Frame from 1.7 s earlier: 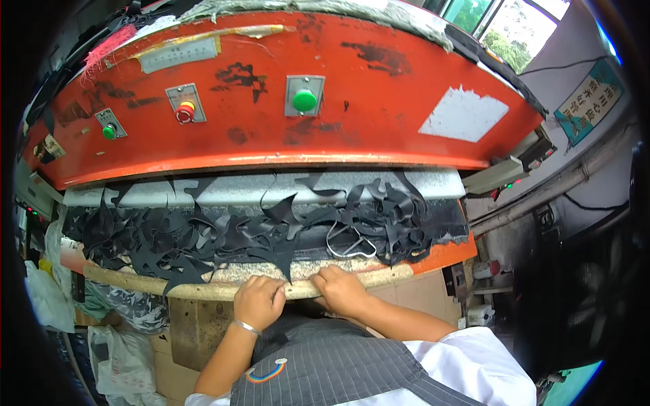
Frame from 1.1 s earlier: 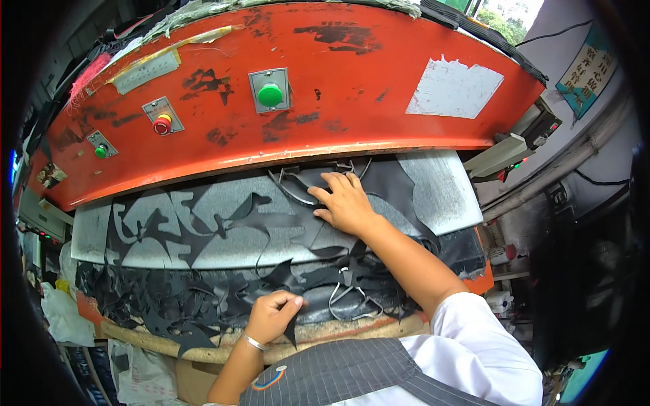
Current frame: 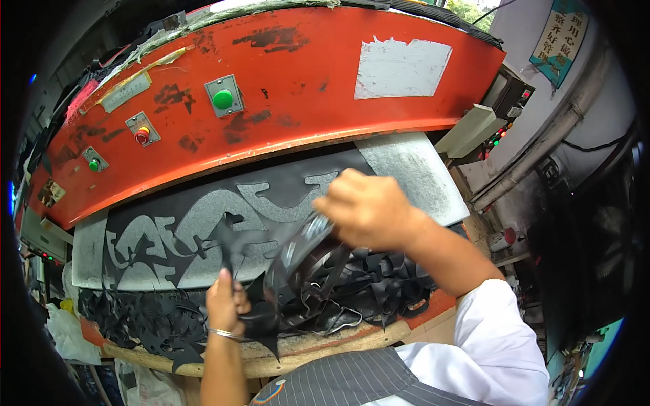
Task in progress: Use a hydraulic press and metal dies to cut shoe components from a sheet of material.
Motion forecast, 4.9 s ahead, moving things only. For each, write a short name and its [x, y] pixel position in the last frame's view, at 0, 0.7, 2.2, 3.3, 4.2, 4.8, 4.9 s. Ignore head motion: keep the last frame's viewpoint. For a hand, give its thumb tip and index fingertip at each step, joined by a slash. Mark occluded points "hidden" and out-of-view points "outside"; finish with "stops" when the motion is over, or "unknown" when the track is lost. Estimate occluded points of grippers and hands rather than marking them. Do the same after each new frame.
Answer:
large curved metal cutting die: [302, 259] [323, 185] [334, 188] hidden [335, 184] [251, 322] [230, 331]
sliding press table with white cutting board: [269, 262] [269, 262] [269, 262] [267, 274] [245, 282] stops
curved black leather cutout: [232, 249] hidden hidden hidden [195, 350] [283, 277] [278, 285]
left hand: [220, 272]/[236, 283] [261, 219]/[257, 206] [178, 211]/[167, 204] [301, 351]/[299, 346] [195, 356]/[197, 359] [268, 303]/[254, 288] [259, 311]/[245, 298]
right hand: [340, 221]/[333, 209] [357, 172]/[361, 170] [370, 219]/[375, 191] [354, 350]/[344, 336] [364, 185]/[366, 179] [280, 326]/[284, 321] [262, 338]/[266, 328]

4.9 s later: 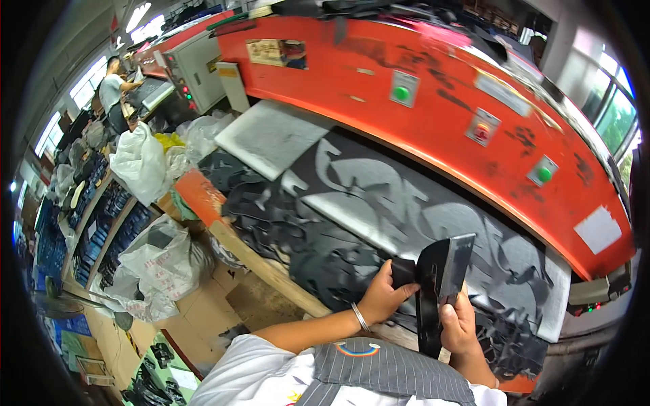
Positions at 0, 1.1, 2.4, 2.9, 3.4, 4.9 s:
large curved metal cutting die: [440, 287] [392, 277] hidden hidden [383, 249] [383, 249]
curved black leather cutout: [403, 272] [298, 183] outside [161, 361] hidden hidden
left hand: [418, 284]/[410, 267] [282, 184]/[272, 169] outside [297, 287]/[295, 281] [349, 235]/[348, 213] [313, 173]/[314, 164]
right hand: [443, 306]/[435, 300] [392, 295]/[412, 269] [440, 216]/[431, 193] [489, 272]/[494, 252] [479, 328]/[489, 321] [475, 143]/[481, 133]

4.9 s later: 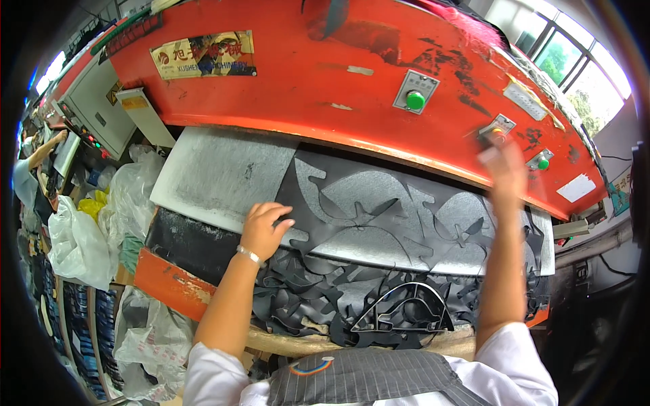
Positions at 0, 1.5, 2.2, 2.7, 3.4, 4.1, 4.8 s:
small curved metal cutting die: hidden hidden [329, 232] [329, 221] [300, 219] [297, 195] [294, 176]
sliding press table with white cutting board: [361, 259] [361, 259] [359, 281] [359, 283] [359, 283] [363, 282] [397, 264]
left hand: [289, 223]/[288, 211] [421, 237]/[406, 240] [330, 351]/[319, 352] [299, 249]/[294, 221] [344, 241]/[342, 231] [338, 323]/[328, 322] [284, 329]/[278, 329]
right hand: [486, 154]/[486, 139] [583, 224]/[585, 223] [350, 254]/[354, 224] [324, 222]/[335, 206] [514, 214]/[525, 200] [561, 241]/[563, 237] [276, 183]/[288, 179]

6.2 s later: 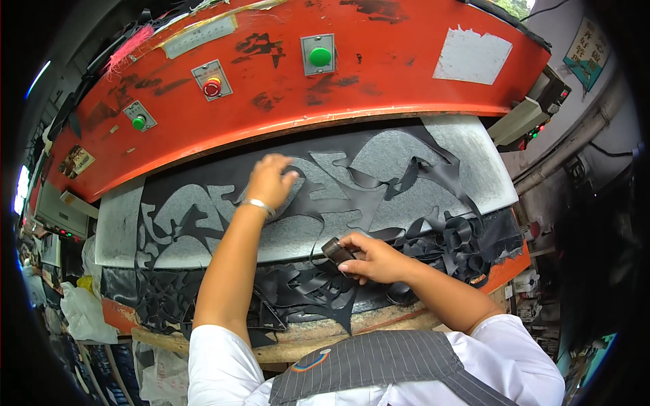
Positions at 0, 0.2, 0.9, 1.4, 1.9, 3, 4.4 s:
small curved metal cutting die: [338, 254] [347, 253] [310, 204] [318, 204] [321, 208] hidden [377, 176]
sliding press table with white cutting board: [310, 259] [310, 259] [310, 259] [310, 259] [310, 259] [315, 260] [327, 256]
small black leather cutouts: hidden [332, 250] [293, 238] [300, 245] [304, 245] [330, 320] [331, 324]
left hand: [297, 183]/[293, 164] [339, 261]/[343, 233] [301, 240]/[293, 234] [308, 247]/[297, 240] [310, 245]/[301, 240] [342, 325]/[338, 320] [345, 326]/[343, 325]
right hand: [341, 266]/[339, 249] [348, 267]/[343, 252] [324, 215]/[316, 188] [341, 220]/[333, 193] [346, 224]/[337, 197] [353, 337]/[349, 320] [372, 189]/[376, 168]

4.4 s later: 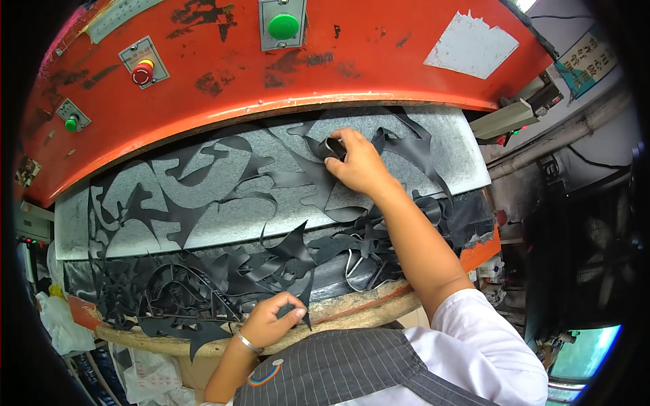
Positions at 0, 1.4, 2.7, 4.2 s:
small curved metal cutting die: [334, 148] [383, 151] hidden [327, 258]
sliding press table with white cutting board: [279, 235] [291, 224] [283, 240] [202, 288]
small black leather cutouts: [287, 310] [273, 311] [270, 304] [284, 318]
left hand: [302, 311]/[301, 310] [286, 310]/[281, 309] [279, 300]/[269, 299] [300, 314]/[288, 294]
right hand: [329, 162]/[333, 139] [386, 165]/[396, 142] [304, 311]/[306, 291] [322, 296]/[320, 277]

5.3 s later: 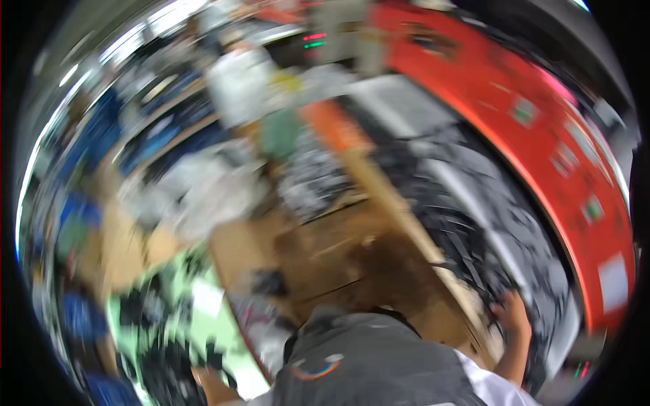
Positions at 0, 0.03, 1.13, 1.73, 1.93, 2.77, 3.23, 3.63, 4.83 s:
large curved metal cutting die: [457, 244] [457, 244] [457, 244] [457, 244] [457, 244] [457, 244] [457, 244] [452, 213] [405, 258]
black leather sheet: [503, 198] [503, 198] [449, 202] [472, 197] [475, 193] [473, 185] [485, 190] [473, 185] [473, 185]
left hand: [156, 379]/[162, 381] [143, 345]/[148, 347] [381, 98]/[365, 98] [344, 103]/[326, 106] [339, 107]/[328, 103] [366, 168]/[365, 156] [444, 198]/[446, 196] [421, 235]/[423, 233] [398, 177]/[410, 169]
right hand: [498, 316]/[506, 307] [495, 310]/[503, 301] [536, 308]/[540, 308] [524, 336]/[530, 324] [522, 321]/[531, 312] [500, 293]/[509, 286] [495, 255]/[501, 255] [498, 304]/[502, 304] [421, 304]/[427, 297]

